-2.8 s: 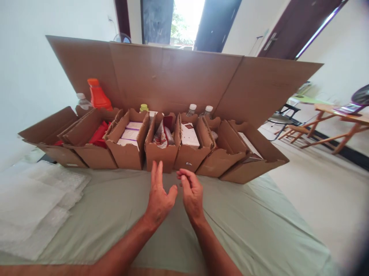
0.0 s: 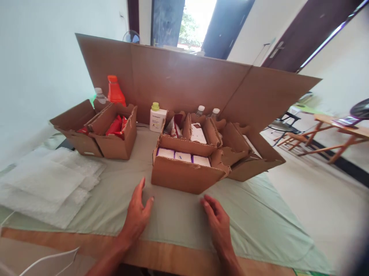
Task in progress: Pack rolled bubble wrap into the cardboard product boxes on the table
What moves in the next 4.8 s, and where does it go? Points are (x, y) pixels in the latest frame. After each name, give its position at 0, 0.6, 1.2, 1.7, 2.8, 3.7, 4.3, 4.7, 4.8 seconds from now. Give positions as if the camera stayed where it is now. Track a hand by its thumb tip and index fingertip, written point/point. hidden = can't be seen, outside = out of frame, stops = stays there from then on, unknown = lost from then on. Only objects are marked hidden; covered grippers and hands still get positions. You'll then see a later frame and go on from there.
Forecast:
bubble wrap sheet: (43, 175) (43, 175) (38, 169) (123, 188) (176, 220) (177, 219) (179, 218) (178, 226) (177, 225)
left hand: (150, 195)/(144, 178) (137, 221)/(145, 208) (136, 222)/(146, 211) (137, 218)/(141, 206) (152, 216)/(158, 200) (158, 228)/(164, 211) (151, 225)/(160, 218) (154, 209)/(152, 198) (151, 208)/(150, 194)
right hand: (203, 199)/(202, 195) (97, 184)/(91, 186) (68, 170)/(65, 173) (145, 185)/(145, 191) (197, 224)/(194, 209) (198, 231)/(194, 215) (204, 228)/(194, 224) (206, 227)/(202, 209) (207, 220)/(205, 206)

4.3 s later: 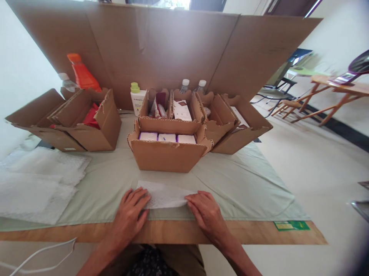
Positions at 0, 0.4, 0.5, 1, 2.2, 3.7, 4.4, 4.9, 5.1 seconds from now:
bubble wrap sheet: (167, 196) (167, 204) (167, 203) (163, 202) (163, 201) (172, 206) (166, 207) (170, 205) (165, 209)
left hand: (141, 207)/(150, 199) (142, 192)/(141, 182) (141, 192)/(139, 179) (154, 205)/(159, 191) (146, 210)/(151, 208) (136, 190)/(136, 197) (144, 201)/(149, 189) (147, 219)/(154, 200) (145, 242)/(157, 216)
right hand: (191, 201)/(183, 200) (193, 201)/(190, 185) (195, 195)/(194, 182) (173, 204)/(167, 192) (192, 212)/(185, 211) (211, 182)/(207, 185) (183, 197)/(176, 191) (207, 227)/(202, 208) (199, 240)/(188, 229)

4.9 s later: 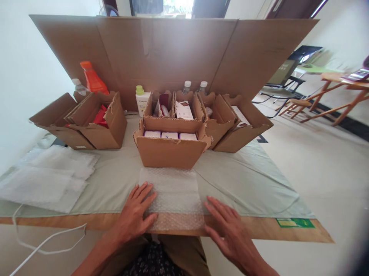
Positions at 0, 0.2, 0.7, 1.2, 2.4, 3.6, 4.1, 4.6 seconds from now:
bubble wrap sheet: (172, 199) (168, 202) (173, 208) (175, 213) (180, 213) (170, 138) (173, 138) (133, 108)
left hand: (151, 212)/(157, 195) (149, 234)/(160, 209) (140, 224)/(150, 219) (146, 201)/(148, 191) (146, 207)/(147, 193) (155, 132)/(148, 142) (169, 127)/(158, 141) (143, 146)/(137, 135)
right hand: (207, 220)/(202, 202) (199, 232)/(189, 222) (209, 234)/(202, 235) (207, 202)/(203, 195) (208, 217)/(207, 206) (197, 139)/(192, 144) (195, 135)/(189, 142) (205, 149)/(204, 137)

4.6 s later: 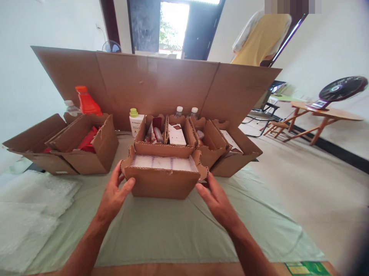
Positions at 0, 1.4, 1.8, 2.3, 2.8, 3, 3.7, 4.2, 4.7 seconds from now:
cardboard box of white and purple packs: (163, 173) (97, 186) (115, 156) (121, 138) stops
cardboard box of red snack bags: (86, 145) (86, 145) (86, 145) (86, 145) (86, 145) (86, 145) (78, 178) (142, 211) (149, 176)
left hand: (131, 175)/(126, 161) (116, 244)/(79, 225) (129, 197)/(107, 178) (132, 176)/(116, 159) (133, 179)/(121, 162) (114, 216)/(112, 196) (76, 246)/(61, 232) (99, 249)/(87, 225) (119, 206)/(103, 190)
right hand: (198, 180)/(197, 165) (126, 166)/(130, 151) (136, 178)/(133, 171) (137, 179)/(133, 174) (137, 180)/(133, 176) (129, 176)/(125, 171) (94, 192)/(90, 192) (183, 247)/(186, 210) (176, 191)/(176, 185)

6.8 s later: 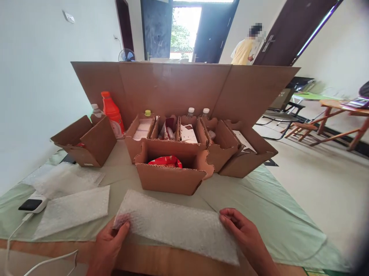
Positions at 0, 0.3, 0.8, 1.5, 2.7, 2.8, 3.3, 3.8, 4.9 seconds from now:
long bubble wrap sheet: (176, 225) (168, 219) (170, 224) (173, 232) (126, 206) (127, 204) (129, 220) (129, 217) (123, 245)
left hand: (129, 221)/(126, 218) (130, 226)/(123, 206) (146, 234)/(151, 217) (118, 212)/(122, 208) (125, 226)/(121, 209) (125, 225)/(118, 207) (121, 260)/(126, 248) (120, 240)/(122, 227) (121, 243)/(129, 232)
right hand: (220, 214)/(219, 215) (210, 217)/(206, 205) (239, 239)/(237, 227) (206, 238)/(204, 228) (151, 237)/(140, 228) (151, 238)/(139, 227) (140, 241)/(135, 241) (145, 245)/(134, 238) (134, 244)/(131, 244)

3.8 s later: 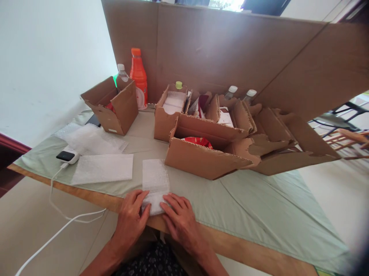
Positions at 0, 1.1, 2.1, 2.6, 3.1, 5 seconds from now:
cardboard box of red snack bags: (206, 150) (206, 150) (206, 151) (206, 152) (204, 152) (145, 147)
long bubble wrap sheet: (156, 188) (155, 211) (243, 135) (234, 146) (227, 154) (227, 154)
left hand: (148, 204)/(150, 194) (154, 209)/(158, 201) (194, 157)/(203, 157) (191, 163)/(201, 164) (182, 157)/(172, 141) unknown
right hand: (170, 214)/(161, 206) (165, 212)/(159, 210) (250, 133)/(257, 138) (214, 149)/(217, 154) (240, 177)/(243, 167) (164, 174)/(162, 157)

